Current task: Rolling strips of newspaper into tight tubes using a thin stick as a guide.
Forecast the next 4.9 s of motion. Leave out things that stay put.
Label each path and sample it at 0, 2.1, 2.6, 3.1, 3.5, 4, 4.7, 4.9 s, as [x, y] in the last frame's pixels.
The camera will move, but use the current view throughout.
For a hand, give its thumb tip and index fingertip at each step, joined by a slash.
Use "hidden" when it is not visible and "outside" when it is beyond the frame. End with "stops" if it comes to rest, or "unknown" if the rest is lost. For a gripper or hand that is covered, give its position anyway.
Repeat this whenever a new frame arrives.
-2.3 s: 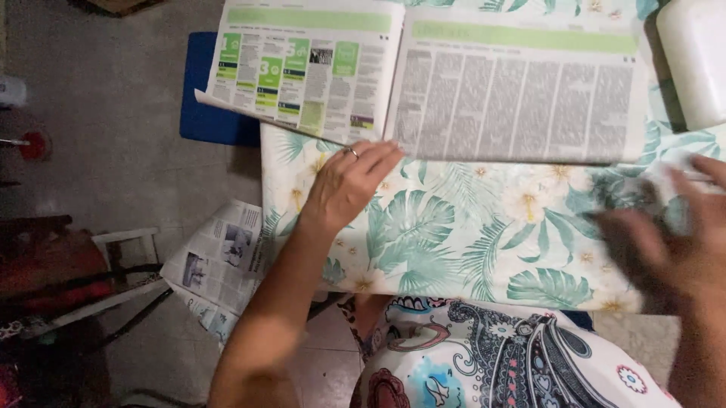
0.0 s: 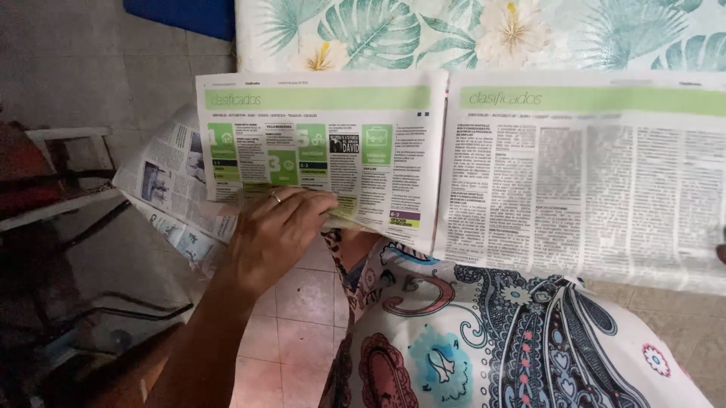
newspaper sheet with green print: [440, 170] [482, 140] [482, 134] [483, 126] [485, 124] [485, 123] [488, 119] [481, 137]
left hand: [323, 213]/[332, 203] [245, 103]/[229, 69] [368, 147]/[365, 91] [441, 155]/[396, 82] [435, 150]/[394, 77] [476, 153]/[454, 72] [476, 136]/[457, 62] [464, 157]/[442, 88]

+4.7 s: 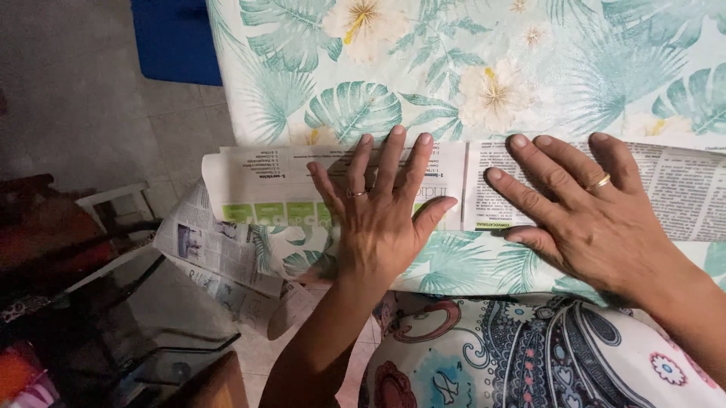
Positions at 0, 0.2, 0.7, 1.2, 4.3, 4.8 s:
newspaper sheet with green print: [466, 186] [462, 202] [457, 216] [469, 214] [469, 218] [486, 219]
left hand: [459, 198]/[427, 140] [451, 218]/[417, 161] [449, 239]/[405, 183] [494, 248]/[474, 174] [460, 179]/[439, 183] [486, 219]/[483, 189]
right hand: [505, 237]/[491, 171] [503, 252]/[488, 189] [537, 254]/[530, 193] [613, 244]/[629, 165] unknown

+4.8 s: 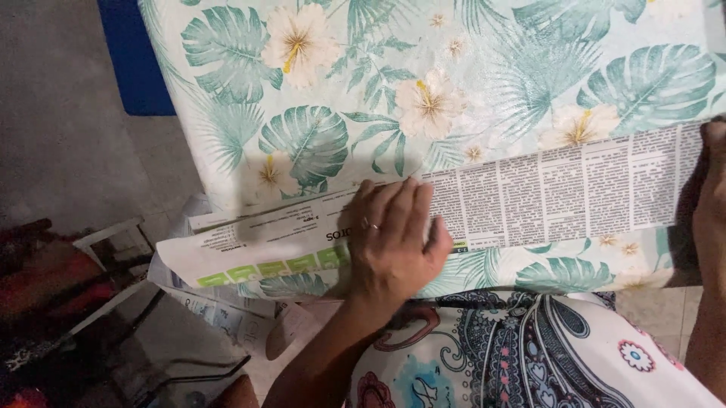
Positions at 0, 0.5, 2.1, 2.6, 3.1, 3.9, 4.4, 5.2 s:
newspaper sheet with green print: [437, 212] [445, 211] [375, 245] [394, 232] [411, 221] [422, 215] [424, 210] [411, 226]
left hand: [438, 212]/[429, 184] [471, 238]/[434, 179] [219, 283]/[234, 291] [186, 324]/[169, 319] [403, 265]/[378, 251] [318, 267]/[302, 260] [262, 279]/[236, 268] [221, 282]/[209, 269]

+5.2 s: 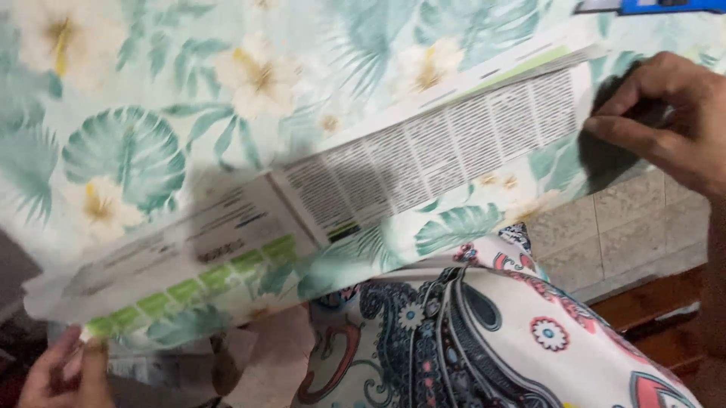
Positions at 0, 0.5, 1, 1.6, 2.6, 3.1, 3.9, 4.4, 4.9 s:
newspaper sheet with green print: [295, 211] [316, 183] [372, 136] [372, 138] [351, 159] [332, 165] [308, 169] [288, 179] [284, 182]
blue utility knife: [664, 5] [664, 5] [637, 17] [637, 98] [628, 122] [614, 130] [593, 139] [537, 163] [452, 200]
left hand: [99, 340]/[75, 330] [529, 140]/[580, 126] [579, 124]/[598, 66] [557, 138]/[585, 71] [553, 130]/[617, 81] [551, 128]/[605, 85] [552, 117]/[610, 82] [543, 131]/[592, 88] [538, 126]/[587, 92]
right hand: [592, 121]/[605, 117] [600, 128]/[608, 127] [654, 9]/outside [677, 81]/[653, 70] [672, 107]/[645, 97] [627, 125]/[630, 109] [620, 122]/[606, 113] [550, 164]/[543, 148] [453, 203]/[460, 185]

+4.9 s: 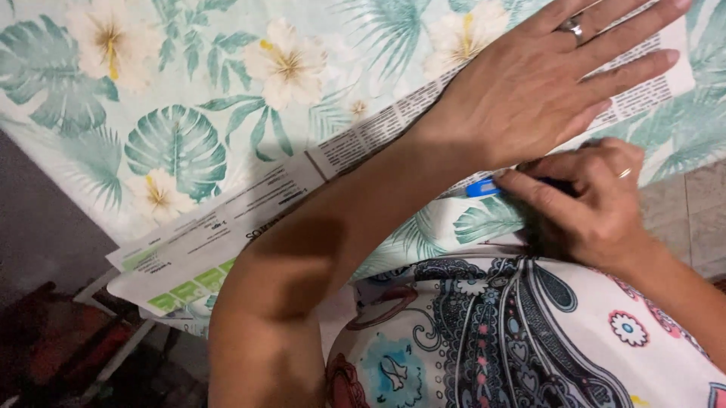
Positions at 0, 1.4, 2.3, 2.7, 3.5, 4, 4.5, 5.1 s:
newspaper sheet with green print: [320, 168] [341, 157] [326, 174] [346, 159] [427, 106] [399, 127] [389, 121] [397, 115]
blue utility knife: [499, 185] [460, 202] [437, 183] [409, 197] [395, 195] [427, 185] [412, 180] [373, 199]
left hand: [611, 96]/[684, 48] [625, 88]/[651, 59] [358, 201]/[383, 153] [374, 180]/[404, 135] [439, 142]/[463, 98] [333, 161]/[367, 154] [323, 206]/[340, 158] [330, 194]/[349, 150]
right hand: [500, 188]/[508, 169] [466, 206]/[464, 185] [439, 235]/[439, 169] [412, 202]/[408, 185] [421, 229]/[398, 182] [442, 191]/[428, 171] [425, 179]/[414, 170] [391, 226]/[375, 187]

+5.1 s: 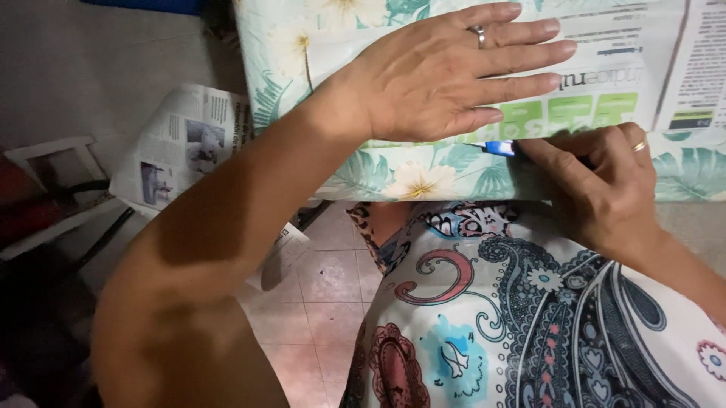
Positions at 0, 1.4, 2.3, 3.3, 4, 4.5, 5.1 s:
newspaper sheet with green print: [672, 66] [633, 60] [604, 76] [602, 75] [623, 78] [613, 77] [638, 67]
blue utility knife: [516, 148] [444, 141] [540, 160] [562, 129] [552, 157] [508, 145] [478, 130]
left hand: [499, 120]/[561, 82] [557, 102]/[619, 66] [421, 131]/[474, 109] [355, 106]/[422, 97] [437, 93]/[464, 33] [408, 120]/[468, 41] [418, 103]/[496, 27]
right hand: [513, 184]/[533, 137] [485, 146]/[454, 129] [528, 230]/[560, 145] [547, 144]/[572, 123] [551, 214]/[574, 140] [523, 182]/[529, 138] [487, 161]/[494, 122]

